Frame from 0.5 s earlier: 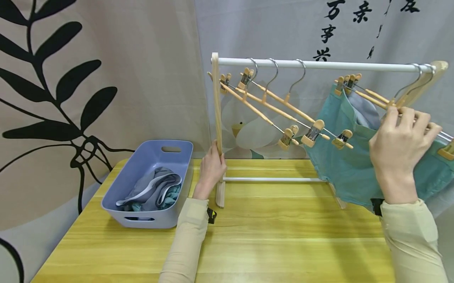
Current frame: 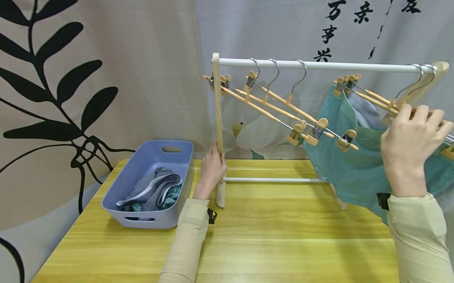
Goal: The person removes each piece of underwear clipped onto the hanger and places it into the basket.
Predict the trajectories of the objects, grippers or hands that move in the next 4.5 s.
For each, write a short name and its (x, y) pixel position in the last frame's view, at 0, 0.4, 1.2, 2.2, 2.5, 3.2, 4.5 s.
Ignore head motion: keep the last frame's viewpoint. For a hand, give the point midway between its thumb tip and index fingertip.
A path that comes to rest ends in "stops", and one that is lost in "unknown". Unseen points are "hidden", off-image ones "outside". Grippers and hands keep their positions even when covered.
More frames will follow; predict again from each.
teal underwear: (363, 161) (363, 162) (363, 161) (358, 165) (353, 167) (343, 174) (327, 182)
wooden clip hanger: (394, 110) (395, 111) (393, 106) (380, 108) (375, 111) (362, 118) (341, 130)
right hand: (404, 112) (405, 114) (402, 107) (391, 108) (385, 110) (371, 119) (353, 133)

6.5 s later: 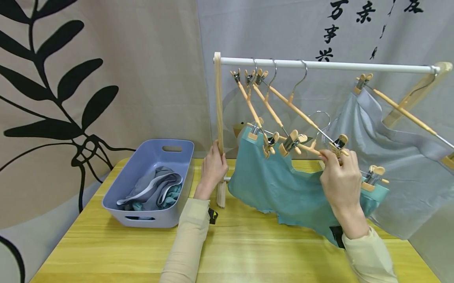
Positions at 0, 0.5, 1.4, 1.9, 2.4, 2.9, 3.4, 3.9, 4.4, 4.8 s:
teal underwear: (299, 194) (294, 199) (284, 207) (282, 211) (279, 213) (277, 214) (277, 214) (294, 234) (298, 235) (298, 235)
wooden clip hanger: (312, 150) (305, 158) (292, 168) (287, 172) (286, 173) (284, 174) (283, 174) (280, 175) stops
left hand: (217, 146) (217, 147) (225, 139) (230, 150) (229, 154) (227, 155) (226, 155) (224, 157) (224, 154) (236, 155)
right hand: (318, 151) (312, 159) (300, 170) (294, 172) (293, 172) (290, 174) (289, 174) (287, 175) (286, 175) (282, 175)

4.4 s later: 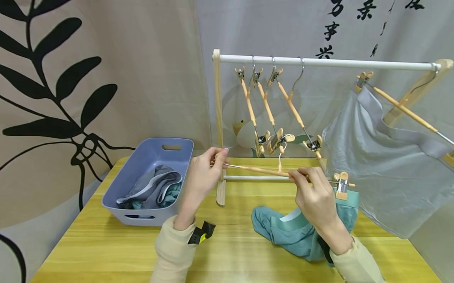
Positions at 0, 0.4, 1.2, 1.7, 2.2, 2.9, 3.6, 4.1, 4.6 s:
wooden clip hanger: (279, 174) (277, 173) (273, 175) (270, 175) (265, 173) stops
left hand: (224, 152) (236, 154) (259, 174) (256, 174) (251, 172) stops
right hand: (286, 173) (282, 174) (278, 174) (280, 172) (311, 161) (312, 167) stops

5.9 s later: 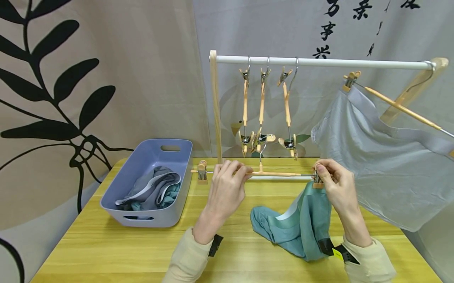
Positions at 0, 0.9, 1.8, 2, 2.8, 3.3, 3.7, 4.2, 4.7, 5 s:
teal underwear: (301, 228) (289, 235) (289, 235) (289, 235) (296, 237) (295, 240) (280, 240) (251, 215) (223, 193) (201, 179)
wooden clip hanger: (261, 174) (259, 174) (272, 179) (277, 177) (284, 173) (284, 173) (287, 173) stops
left hand: (247, 173) (244, 174) (259, 178) (262, 179) (297, 233) (287, 231) (272, 223) (241, 199) (208, 181) (184, 170)
right hand: (311, 165) (308, 163) (278, 181) (282, 180) (289, 176) (290, 176) (293, 176) stops

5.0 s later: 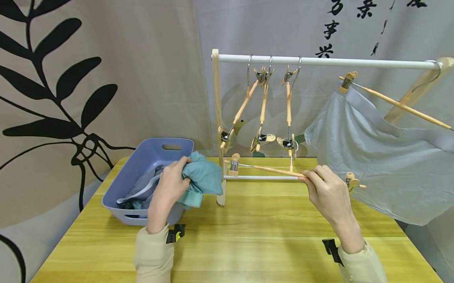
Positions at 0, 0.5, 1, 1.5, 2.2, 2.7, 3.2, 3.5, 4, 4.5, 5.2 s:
teal underwear: (201, 179) (168, 171) (156, 181) (159, 187) (153, 190) stops
wooden clip hanger: (291, 173) (292, 174) (291, 174) (290, 173) (293, 172) (297, 172) (300, 171) (301, 171) (308, 168) (312, 165) (326, 157)
left hand: (184, 169) (149, 163) (137, 173) (145, 177) (164, 169) (188, 165) (210, 151) (216, 145) stops

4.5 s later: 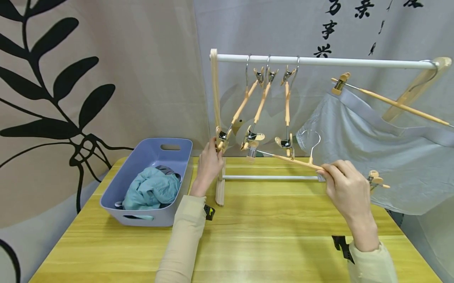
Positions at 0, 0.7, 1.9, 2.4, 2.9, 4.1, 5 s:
wooden clip hanger: (310, 165) (324, 157) (349, 138) (362, 125) (360, 108) (345, 100) (336, 108)
right hand: (316, 168) (331, 159) (359, 139) (374, 126) (373, 109) (356, 101) (334, 110)

